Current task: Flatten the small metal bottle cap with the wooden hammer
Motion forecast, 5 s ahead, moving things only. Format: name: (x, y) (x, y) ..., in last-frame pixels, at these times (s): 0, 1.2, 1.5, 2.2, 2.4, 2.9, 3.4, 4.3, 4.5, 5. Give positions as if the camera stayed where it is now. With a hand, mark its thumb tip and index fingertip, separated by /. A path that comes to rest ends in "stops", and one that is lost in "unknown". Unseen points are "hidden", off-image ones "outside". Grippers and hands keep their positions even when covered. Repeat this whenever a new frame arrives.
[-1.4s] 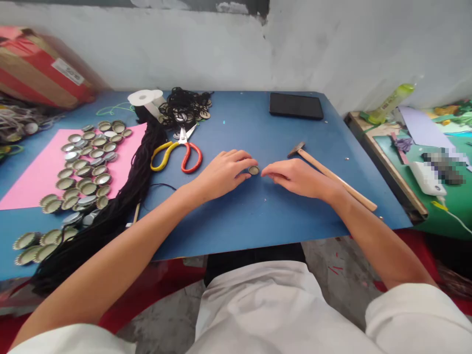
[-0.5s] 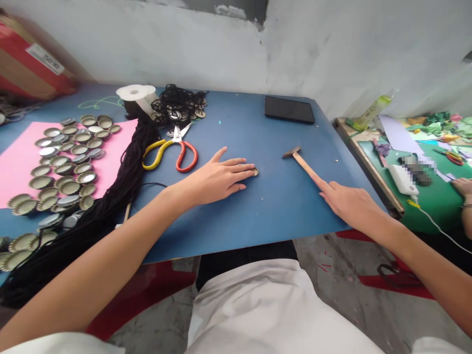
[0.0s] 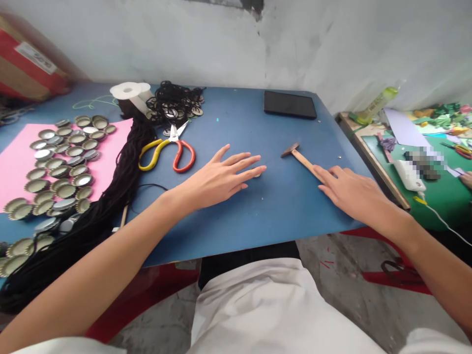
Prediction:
small hammer with wooden handle: (317, 173) (320, 172) (306, 183) (296, 187) (294, 186) (293, 186) (293, 186) (298, 177) (292, 183) (297, 185)
left hand: (243, 182)/(264, 170) (239, 178)/(258, 175) (241, 178)/(259, 175) (242, 179)/(258, 175) (243, 180)/(259, 175) (229, 176)/(256, 172) (228, 178)/(257, 171) (227, 178)/(258, 174) (226, 179)/(258, 174) (230, 177)/(257, 172)
right hand: (320, 185)/(314, 168) (332, 187)/(321, 167) (327, 201)/(306, 176) (308, 203)/(294, 180) (308, 201)/(292, 180) (306, 203)/(290, 181) (307, 202)/(290, 181) (316, 197)/(296, 173) (313, 198)/(292, 175) (309, 198)/(295, 179)

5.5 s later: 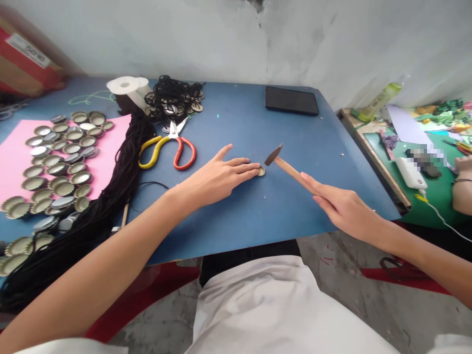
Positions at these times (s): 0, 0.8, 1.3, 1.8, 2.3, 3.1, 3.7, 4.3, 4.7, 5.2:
small hammer with wooden handle: (302, 180) (297, 184) (299, 181) (292, 184) (308, 169) (294, 185) (300, 182) (301, 187) (295, 182) (300, 180)

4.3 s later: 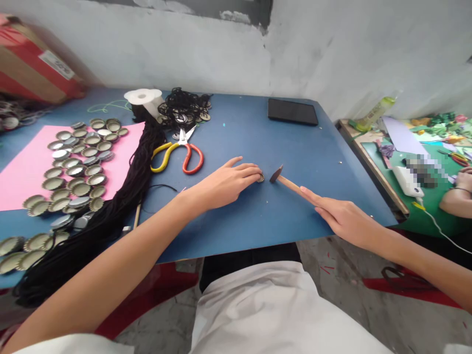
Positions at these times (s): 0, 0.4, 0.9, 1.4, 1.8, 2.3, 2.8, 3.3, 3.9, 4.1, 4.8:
small hammer with wooden handle: (301, 192) (295, 187) (300, 185) (299, 180) (298, 189) (295, 189) (301, 184) (294, 190) (308, 172) (298, 189) (301, 190)
left hand: (236, 181)/(261, 181) (229, 184)/(262, 179) (231, 184)/(263, 181) (226, 181)/(259, 179) (235, 183)/(262, 180) (231, 183)/(262, 180) (233, 182)/(260, 179) (236, 183)/(261, 180) (233, 185)/(262, 181) stops
right hand: (318, 206)/(299, 186) (318, 202)/(298, 179) (318, 201)/(299, 179) (316, 201)/(298, 175) (315, 203)/(297, 184) (312, 205)/(294, 183) (319, 199)/(300, 180) (311, 203)/(294, 183) (323, 193)/(305, 169) (317, 202)/(296, 182) (317, 209)/(301, 185)

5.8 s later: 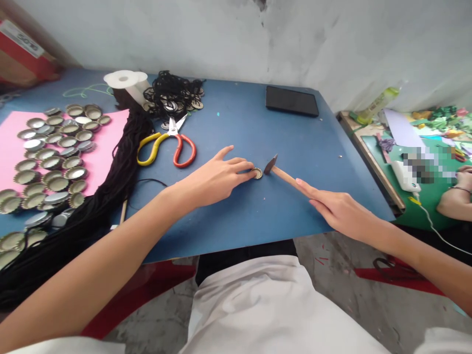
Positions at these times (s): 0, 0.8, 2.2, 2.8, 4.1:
small hammer with wooden handle: (296, 184) (296, 185) (298, 184) (300, 182) (308, 172)
left hand: (230, 176)/(258, 176) (226, 179)/(260, 175) (229, 181)/(260, 177) (245, 176)/(256, 175) (230, 180)/(261, 180)
right hand: (311, 199)/(296, 179) (317, 198)/(300, 175) (315, 200)/(297, 179) (315, 198)/(299, 176) (326, 195)/(309, 168)

